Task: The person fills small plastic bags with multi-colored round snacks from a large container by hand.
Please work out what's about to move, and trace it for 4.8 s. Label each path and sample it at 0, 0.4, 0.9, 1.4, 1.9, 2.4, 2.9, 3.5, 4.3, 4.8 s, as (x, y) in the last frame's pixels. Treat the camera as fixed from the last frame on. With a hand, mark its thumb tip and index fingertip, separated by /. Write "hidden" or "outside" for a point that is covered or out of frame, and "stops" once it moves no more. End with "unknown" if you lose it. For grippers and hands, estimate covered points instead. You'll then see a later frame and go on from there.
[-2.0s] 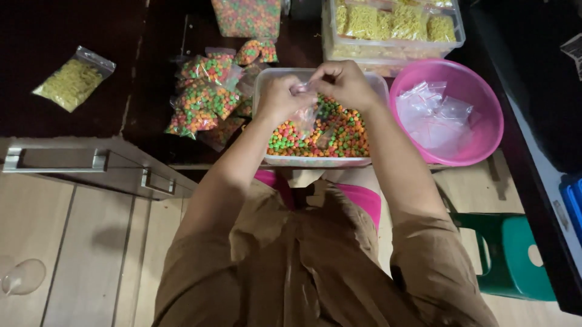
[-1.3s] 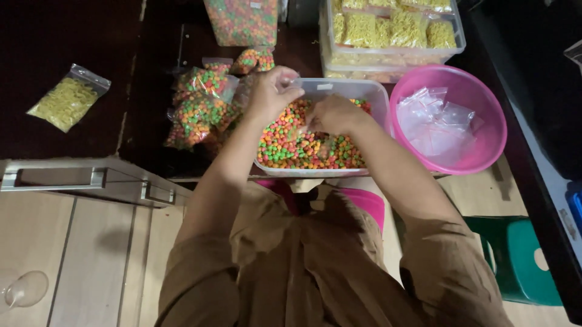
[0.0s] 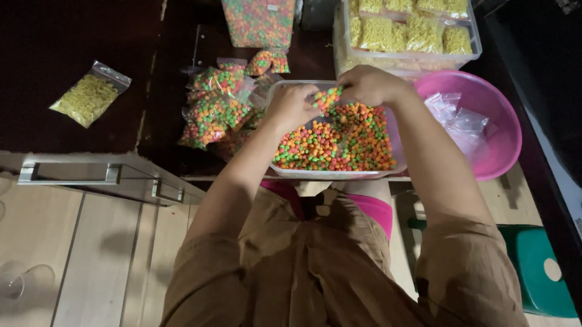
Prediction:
small clear zip bag: (309, 102) (306, 100) (305, 101) (310, 107) (304, 103) (298, 92) (305, 107) (311, 108) (306, 108) (311, 106)
clear plastic spoon: (329, 96) (313, 84) (301, 149) (328, 110) (323, 120) (318, 129) (313, 138) (316, 102) (324, 133) (323, 151)
left hand: (320, 110)/(317, 92) (319, 105)/(310, 90) (314, 104)/(310, 90) (314, 112)/(313, 98) (315, 108)/(307, 93) (309, 96)/(303, 79) (309, 108)/(310, 91) (315, 116)/(312, 98) (315, 98)/(314, 86) (317, 119)/(321, 82)
right hand: (340, 100)/(338, 92) (332, 81)/(331, 78) (313, 155)/(300, 150) (339, 107)/(334, 108) (319, 96)/(313, 93) (319, 124)/(317, 117) (321, 135)/(314, 132) (324, 103)/(326, 97) (342, 127)/(332, 126) (335, 148)/(325, 148)

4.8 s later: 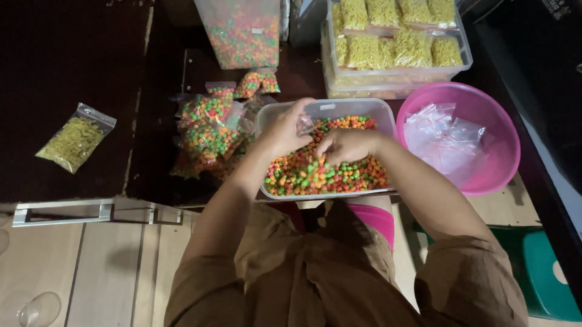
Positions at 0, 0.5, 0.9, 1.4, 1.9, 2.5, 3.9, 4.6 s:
small clear zip bag: (304, 124) (307, 128) (305, 125) (305, 117) (306, 118) (310, 127) (306, 120) (322, 131)
clear plastic spoon: (318, 169) (325, 120) (325, 126) (325, 134) (320, 167) (322, 119) (325, 150) (325, 150)
left hand: (310, 137)/(312, 101) (316, 143)/(319, 105) (318, 141)/(316, 111) (313, 122)/(310, 106) (307, 125)/(310, 104) (314, 135)/(315, 110) (316, 130)/(311, 83) (308, 112)/(308, 104)
right hand: (330, 166)/(321, 166) (340, 120)/(335, 118) (323, 125)/(313, 117) (346, 132)/(329, 127) (329, 163)/(323, 162) (333, 119)/(332, 113) (338, 124)/(333, 117) (330, 116)/(332, 112)

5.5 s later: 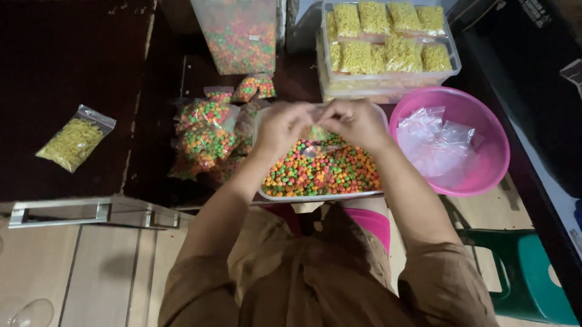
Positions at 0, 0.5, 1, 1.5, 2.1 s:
left hand: (306, 114)/(306, 103) (303, 114)/(306, 110) (305, 114)/(302, 113) (308, 117)/(312, 115) (309, 120)/(311, 115)

